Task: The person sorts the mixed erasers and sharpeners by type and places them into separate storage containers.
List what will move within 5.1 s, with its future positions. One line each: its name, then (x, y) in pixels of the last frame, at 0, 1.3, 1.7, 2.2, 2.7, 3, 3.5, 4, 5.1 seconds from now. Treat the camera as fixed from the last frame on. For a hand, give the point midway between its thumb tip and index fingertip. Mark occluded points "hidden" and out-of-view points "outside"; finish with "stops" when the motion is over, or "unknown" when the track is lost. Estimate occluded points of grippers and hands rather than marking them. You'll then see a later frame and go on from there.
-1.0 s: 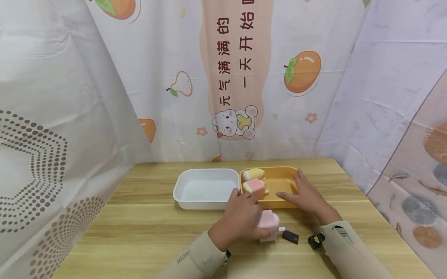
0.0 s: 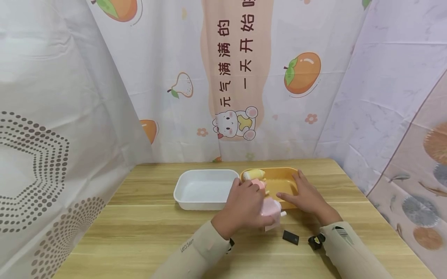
light pink crank pencil sharpener: (270, 212) (270, 193) (269, 186) (271, 182) (274, 177) (277, 177) (279, 176) (279, 175) (279, 180)
left hand: (269, 208) (268, 192) (268, 188) (270, 182) (273, 178) (276, 178) (278, 176) (278, 175) (278, 179)

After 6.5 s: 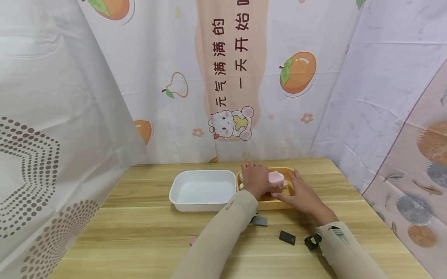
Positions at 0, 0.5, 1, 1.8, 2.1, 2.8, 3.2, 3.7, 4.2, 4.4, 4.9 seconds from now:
left hand: (274, 183) (274, 184) (268, 182) (240, 175) (219, 176) (190, 183) (186, 185) stops

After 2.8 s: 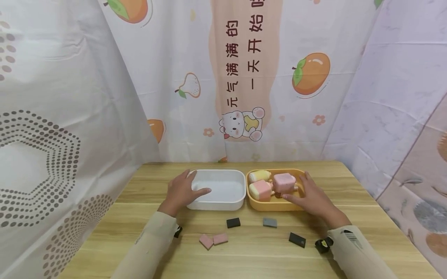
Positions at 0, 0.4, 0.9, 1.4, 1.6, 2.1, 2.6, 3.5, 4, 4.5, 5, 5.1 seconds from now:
right hand: (292, 186) (292, 186) (292, 185) (292, 185) (292, 184) (285, 184) (261, 195) (237, 218) (235, 224) stops

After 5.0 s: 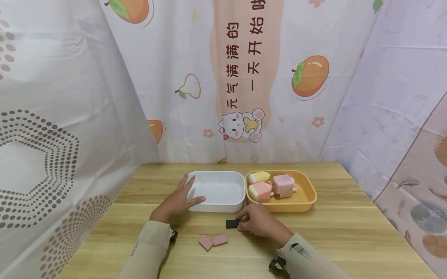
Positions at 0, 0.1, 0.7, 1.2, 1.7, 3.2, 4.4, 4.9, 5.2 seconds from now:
black eraser: (233, 224) (233, 224) (233, 224) (230, 222) (229, 218) (230, 199) (231, 194) (235, 196) (238, 197)
right hand: (235, 228) (235, 228) (235, 226) (234, 223) (232, 219) (233, 201) (234, 197) stops

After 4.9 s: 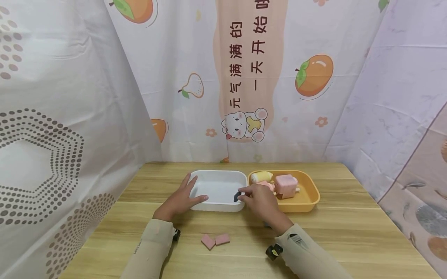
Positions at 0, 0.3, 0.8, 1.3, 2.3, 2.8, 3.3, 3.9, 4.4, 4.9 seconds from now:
right hand: (237, 196) (237, 196) (237, 198) (237, 199) (232, 220) (230, 227) (229, 233) (226, 240) (225, 243) (224, 244)

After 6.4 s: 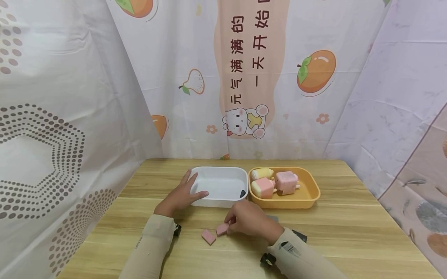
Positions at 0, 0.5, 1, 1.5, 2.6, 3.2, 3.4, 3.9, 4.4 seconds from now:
pink eraser: (223, 229) (222, 222) (222, 215) (221, 206) (221, 191) (225, 187) (226, 187) (229, 186) (231, 188)
right hand: (224, 232) (224, 224) (223, 217) (223, 207) (222, 194) (223, 189) (224, 189) (225, 188) (227, 187)

